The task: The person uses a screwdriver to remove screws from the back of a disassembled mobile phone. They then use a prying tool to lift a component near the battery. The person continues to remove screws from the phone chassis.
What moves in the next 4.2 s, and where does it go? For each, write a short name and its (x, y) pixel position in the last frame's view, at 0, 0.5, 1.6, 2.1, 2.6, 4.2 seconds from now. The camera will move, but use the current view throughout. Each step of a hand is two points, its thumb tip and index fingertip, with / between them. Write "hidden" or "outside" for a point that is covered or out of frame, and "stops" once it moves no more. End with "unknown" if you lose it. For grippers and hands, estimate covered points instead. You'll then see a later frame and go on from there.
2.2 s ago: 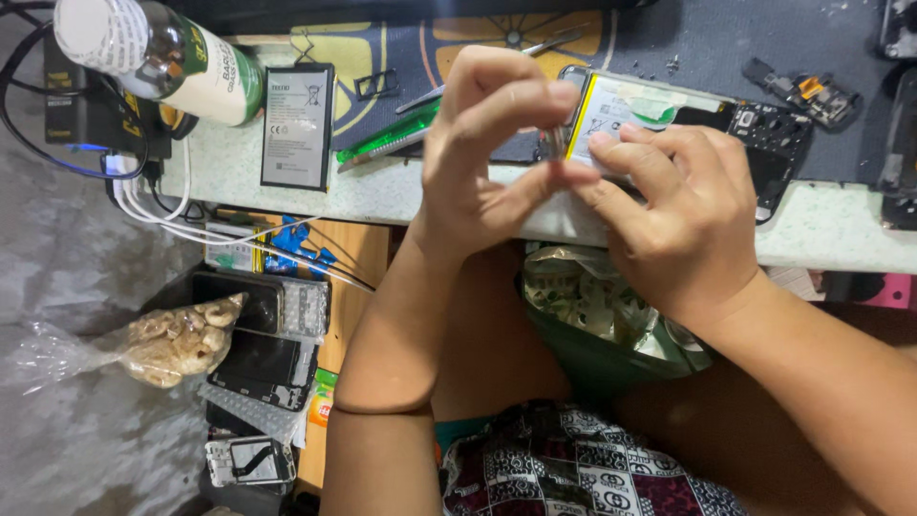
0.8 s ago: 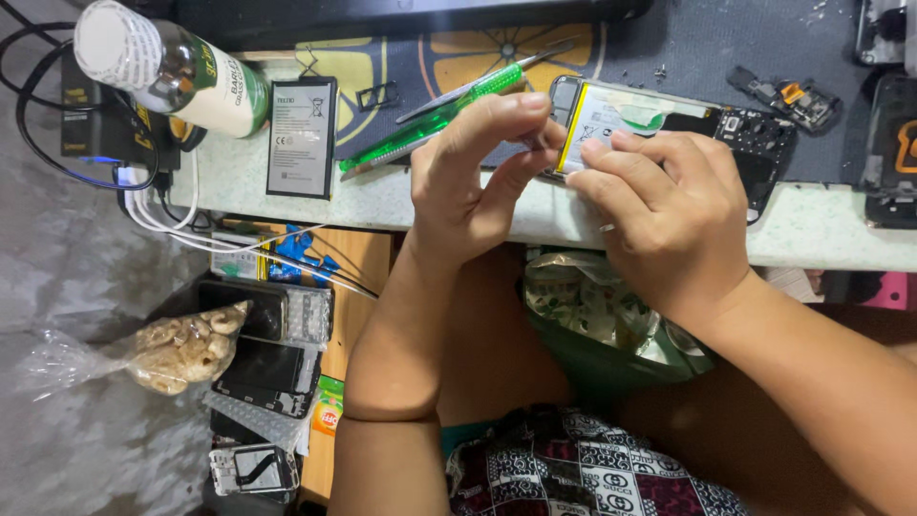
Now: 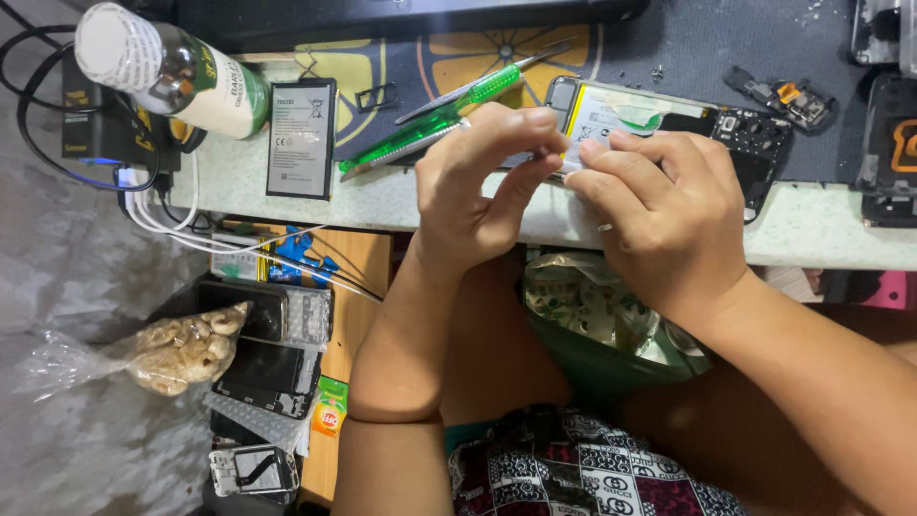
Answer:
opened phone with exposed battery: (665, 146) (665, 146) (667, 151) (659, 190) (639, 111) (662, 130)
silver screwdriver with red cap: (546, 146) (548, 150) (429, 91) (590, 120) (477, 153) (515, 194)
left hand: (563, 155)/(543, 109) (560, 161)/(549, 112) (473, 104)/(442, 36) (597, 156)/(587, 123) (538, 170)/(533, 174) (574, 201)/(575, 203)
right hand: (610, 197)/(579, 173) (608, 195)/(584, 176) (608, 207)/(632, 146) (619, 239)/(641, 161) (718, 146)/outside unknown

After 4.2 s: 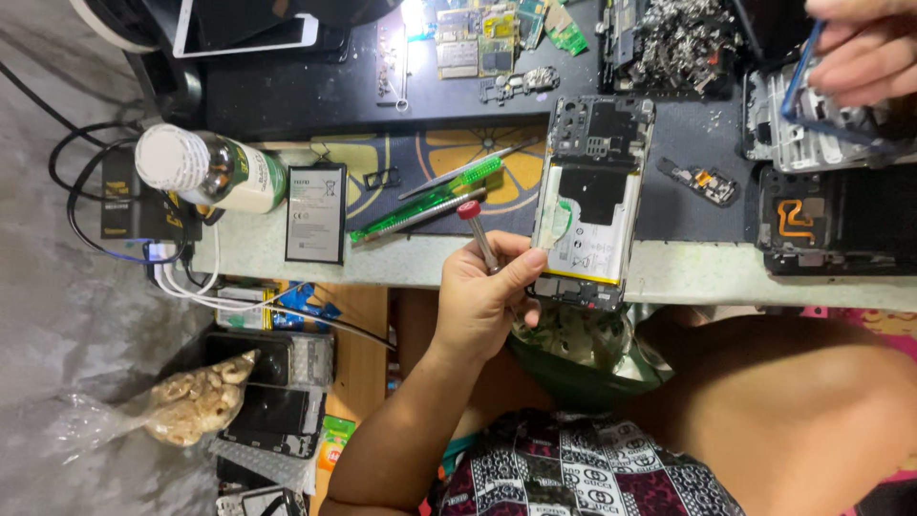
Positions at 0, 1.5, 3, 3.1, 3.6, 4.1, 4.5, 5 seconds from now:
opened phone with exposed battery: (590, 201) (604, 273) (614, 290) (617, 297) (596, 280) (592, 307) (571, 225) (579, 207)
silver screwdriver with red cap: (486, 249) (510, 213) (502, 210) (497, 219) (538, 305) (523, 359) (517, 289) (517, 280)
left hand: (532, 253)/(533, 254) (560, 215)/(548, 234) (554, 222)/(550, 225) (547, 222)/(550, 220) (530, 263)/(563, 228) (519, 302)/(527, 280) (497, 249)/(504, 226) (503, 249)/(513, 222)

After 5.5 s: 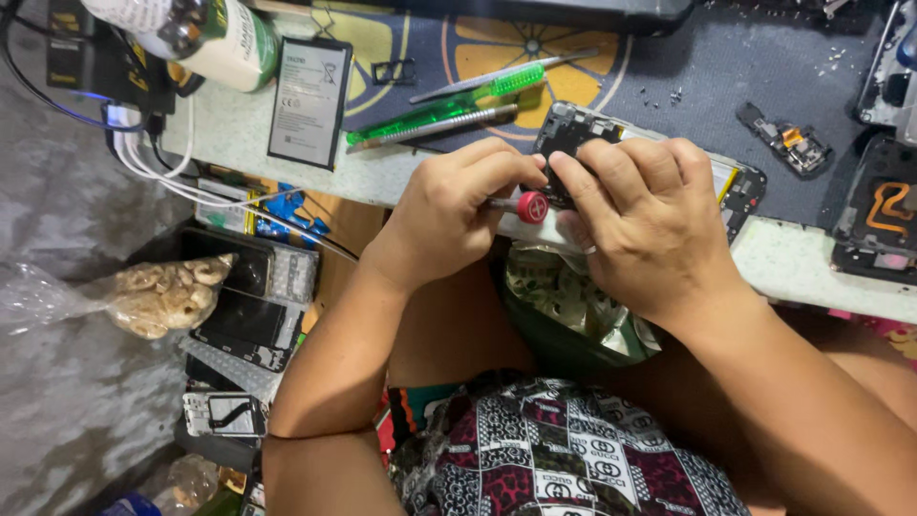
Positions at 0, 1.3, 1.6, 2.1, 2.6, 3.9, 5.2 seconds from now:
silver screwdriver with red cap: (504, 204) outside (637, 2) outside (524, 12) (519, 18) (521, 20)
left hand: (495, 199)/(536, 177) (636, 23)/outside (641, 24)/outside outside (529, 1)/outside (529, 3)/outside (532, 8)/outside
right hand: (570, 214)/(561, 155) (596, 195)/(571, 146) (593, 192)/(572, 145) (590, 204)/(570, 156) (577, 208)/(565, 164) stops

